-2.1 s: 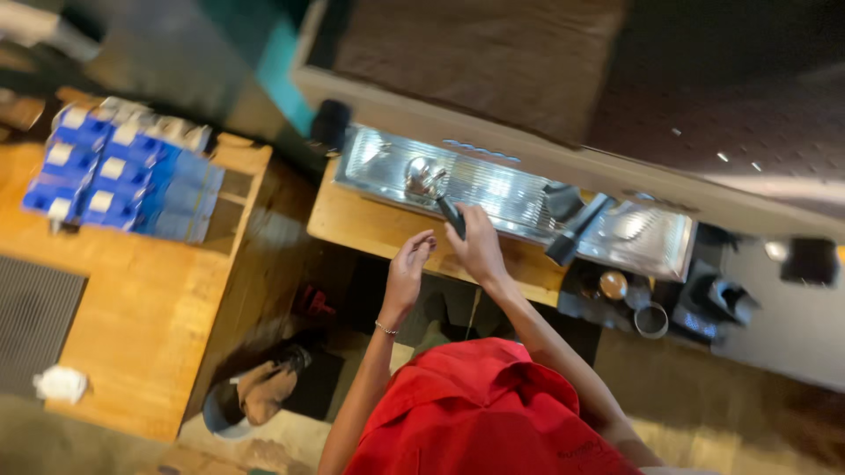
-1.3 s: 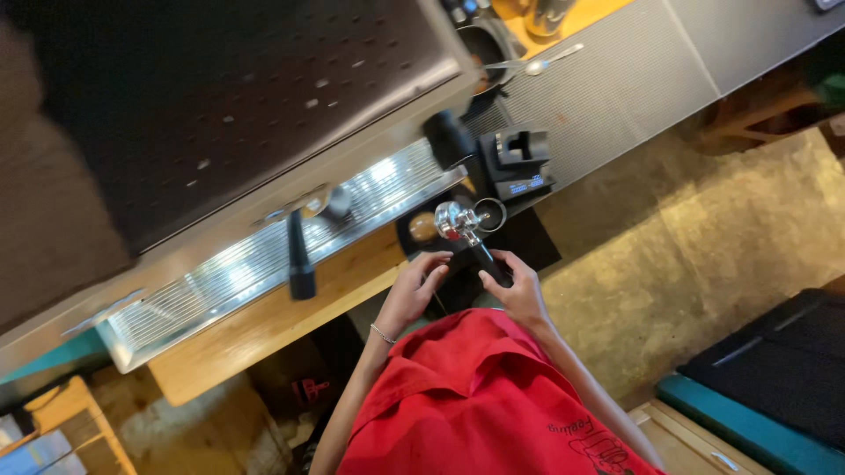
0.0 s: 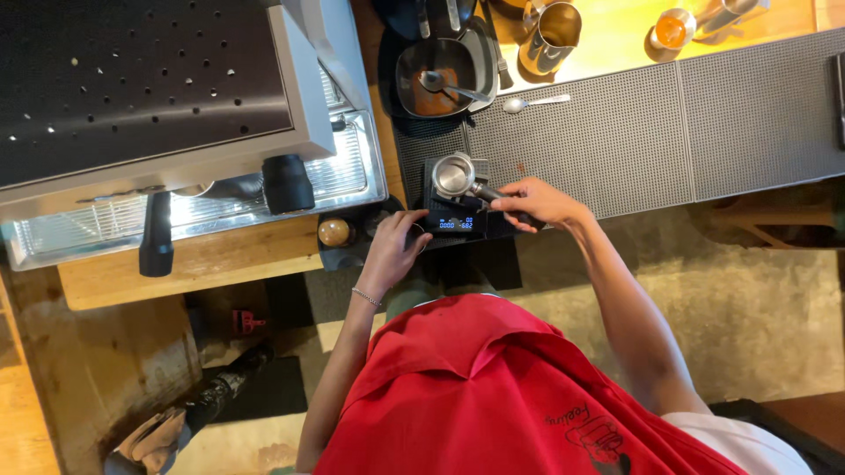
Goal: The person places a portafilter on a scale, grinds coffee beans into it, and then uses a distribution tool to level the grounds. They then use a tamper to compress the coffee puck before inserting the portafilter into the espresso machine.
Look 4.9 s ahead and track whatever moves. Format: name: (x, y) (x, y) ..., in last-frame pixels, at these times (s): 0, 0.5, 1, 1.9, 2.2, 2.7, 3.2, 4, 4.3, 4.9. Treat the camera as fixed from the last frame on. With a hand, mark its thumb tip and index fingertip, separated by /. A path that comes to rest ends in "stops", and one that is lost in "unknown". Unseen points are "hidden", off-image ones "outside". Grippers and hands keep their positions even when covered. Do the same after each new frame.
steel portafilter with black handle: (481, 191) (473, 192) (476, 190) (478, 190) (478, 190) (478, 190) (473, 186) (476, 190) (476, 188) (449, 60)
black metal dosing ring: (413, 236) (413, 236) (415, 239) (448, 179) (445, 179) (445, 179) (445, 179) (448, 183) (447, 178) (437, 21)
left hand: (431, 235)/(426, 212) (422, 265)/(417, 218) (418, 264)/(419, 215) (457, 215)/(449, 151) (444, 230)/(423, 172) (443, 230)/(420, 171) (440, 220)/(417, 165) (434, 180)/(421, 139) (427, 153)/(419, 121) (408, 51)/(399, 30)
right hand: (495, 204)/(494, 208) (485, 199)/(491, 205) (497, 212)/(492, 201) (481, 246)/(479, 227) (471, 232)/(467, 220) (466, 220)/(459, 213) (484, 194)/(485, 178) (487, 203)/(492, 190) (486, 202)/(491, 188) (437, 85)/(450, 85)

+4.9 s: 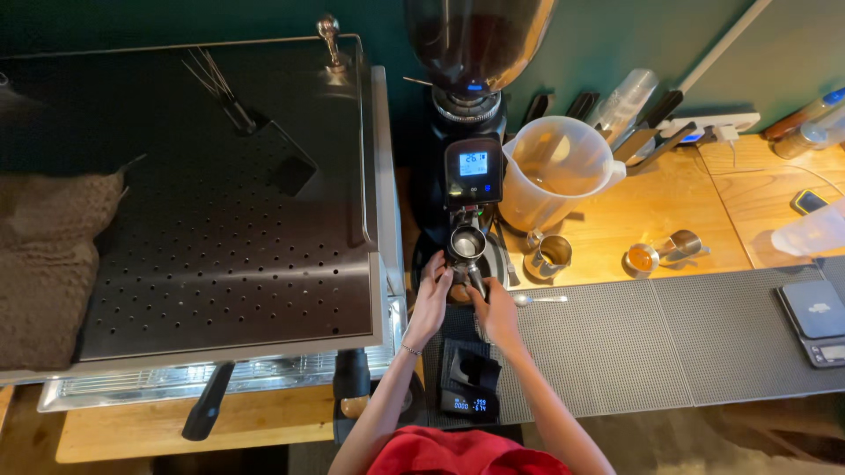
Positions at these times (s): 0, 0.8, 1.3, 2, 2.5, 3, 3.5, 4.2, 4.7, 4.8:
steel portafilter with black handle: (473, 268) (468, 247) (467, 248) (472, 257) stops
black metal dosing ring: (466, 243) (466, 223) (467, 225) (470, 227) (470, 227) (470, 227) (470, 227) (470, 227) (470, 227) hidden
black cleaning brush: (507, 257) (507, 257) (507, 257) (507, 257) (507, 257) (507, 257) (516, 260) (535, 359) (481, 390) (475, 396)
left hand: (449, 270)/(441, 252) (445, 286)/(436, 269) (447, 308)/(441, 291) (472, 326)/(467, 312) (498, 330)/(491, 320) (515, 335)/(511, 323) (523, 333)/(525, 321) (530, 371)/(539, 352) (480, 396)/(483, 399) (467, 401)/(471, 406)
right hand: (464, 288)/(473, 287) (460, 263)/(470, 259) (461, 269)/(469, 264) (491, 300)/(499, 290) (523, 291)/(525, 285) (516, 277)/(522, 276) (528, 283)/(533, 288) (537, 357)/(543, 354) (487, 415)/(496, 391) (478, 423)/(487, 400)

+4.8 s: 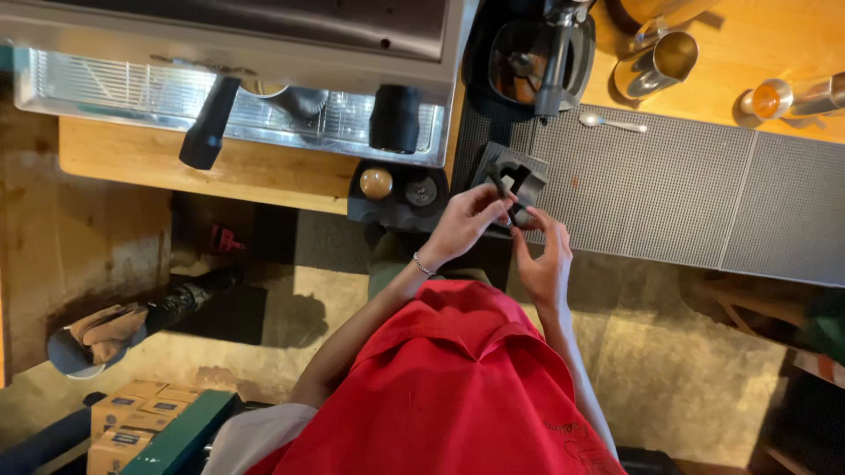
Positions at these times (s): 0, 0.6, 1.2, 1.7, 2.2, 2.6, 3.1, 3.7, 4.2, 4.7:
black cleaning brush: (514, 203) (436, 242) (414, 233) (416, 209) (364, 198) (295, 219) (131, 254) (12, 324) (8, 341) (23, 337)
tamper with wooden knob and steel base: (376, 183) (376, 183) (376, 183) (368, 185) (292, 214) (243, 257) (110, 301) (64, 365) (86, 374) (55, 385)
left hand: (511, 203)/(514, 209) (415, 221)/(422, 225) (362, 202)/(352, 183) (363, 203)/(354, 167) (290, 219)/(269, 199) (231, 255)/(216, 249) (82, 302)/(77, 303) (19, 389)/(44, 378) (58, 394)/(73, 387) (29, 406)/(42, 402)
right hand: (512, 230)/(530, 209) (425, 243)/(433, 229) (406, 227)/(404, 221) (411, 205)/(404, 203) (336, 189)/(333, 196) (258, 221)/(260, 228) (71, 267)/(81, 274) outside outside outside

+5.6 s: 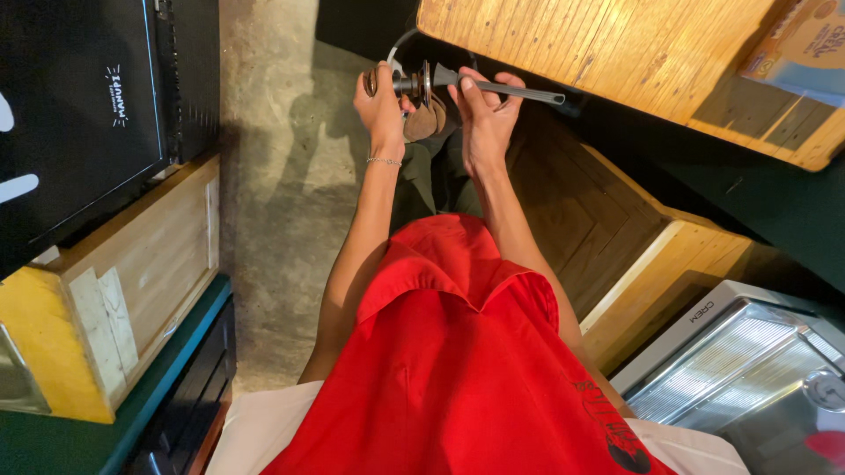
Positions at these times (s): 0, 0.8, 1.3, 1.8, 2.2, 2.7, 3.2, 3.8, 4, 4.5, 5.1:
black cleaning brush: (498, 87) (497, 77) (506, 80) (514, 83) (505, 85) (500, 90) (504, 86) (499, 81) (497, 77) (504, 70) (500, 77)
tamper with wooden knob and steel base: (403, 83) (411, 84) (411, 74) (412, 73) (412, 76) (409, 73) (402, 72) (402, 71) (403, 70) (414, 78) (406, 66)
left hand: (384, 66)/(383, 89) (392, 64)/(398, 69) (393, 55)/(396, 64) (395, 52)/(398, 66) (393, 56)/(396, 71) (394, 50)/(394, 58) (387, 53)/(389, 71) (388, 52)/(387, 69) (389, 52)/(388, 69) (399, 58)/(399, 69) (388, 46)/(387, 64)
right hand: (468, 83)/(496, 79) (453, 65)/(480, 83) (462, 61)/(483, 62) (473, 62)/(495, 66) (457, 68)/(477, 73) (448, 74)/(473, 78) (459, 73)/(481, 75) (450, 74)/(470, 72) (436, 77)/(459, 70) (449, 52)/(463, 51) (444, 61)/(466, 62)

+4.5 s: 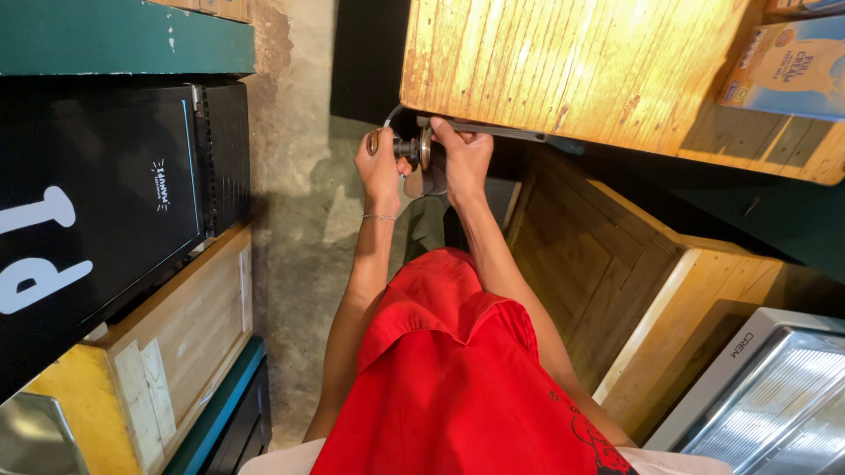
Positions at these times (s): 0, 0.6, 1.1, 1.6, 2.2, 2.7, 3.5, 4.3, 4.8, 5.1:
black cleaning brush: (486, 129) (481, 137) (481, 143) (481, 135) (482, 157) (498, 157) (497, 144) (501, 145) (501, 155) (494, 163)
right hand: (434, 121)/(447, 118) (428, 130)/(448, 128) (424, 138)/(445, 137) (430, 125)/(446, 124) (432, 156)/(449, 153) (455, 148)/(470, 151) (451, 136)/(467, 137) (452, 141)/(469, 138) (446, 151)/(457, 142) (445, 151)/(450, 148)

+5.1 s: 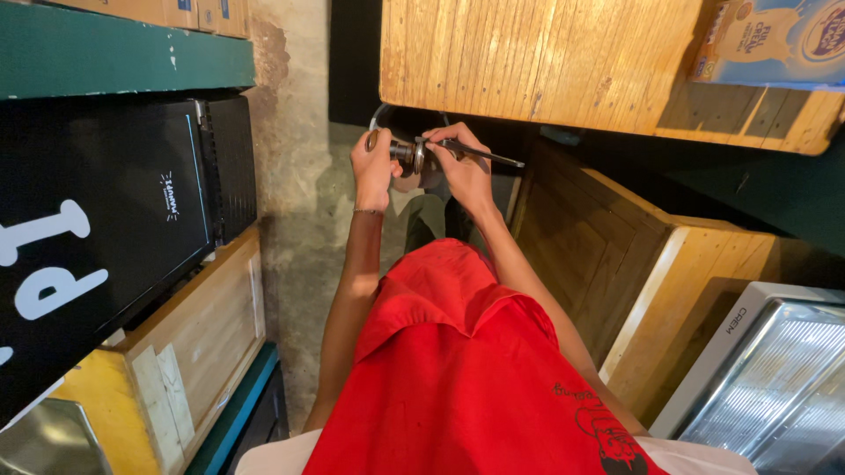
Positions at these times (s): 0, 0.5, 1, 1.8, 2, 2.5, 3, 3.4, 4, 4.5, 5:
black cleaning brush: (473, 152) (476, 156) (455, 187) (441, 181) (435, 168) (443, 167) (448, 160) (442, 140) (436, 172) (437, 142) (441, 163)
left hand: (389, 136)/(390, 141) (376, 127)/(380, 133) (384, 141)/(390, 154) (391, 141)/(389, 153) (394, 142)/(391, 154) (399, 134)/(389, 142) (401, 137)/(387, 132) (425, 160)/(416, 146) (384, 141)/(397, 158) (412, 151)/(398, 144) (390, 148)/(404, 170)
right hand: (425, 143)/(429, 139) (429, 147)/(432, 141) (429, 158)/(418, 145) (422, 156)/(426, 152) (418, 140)/(423, 138) (421, 139)/(426, 139) (426, 142)/(428, 144) (420, 132)/(423, 129) (415, 146)/(415, 143) (413, 130)/(415, 127) (415, 143)/(417, 144)

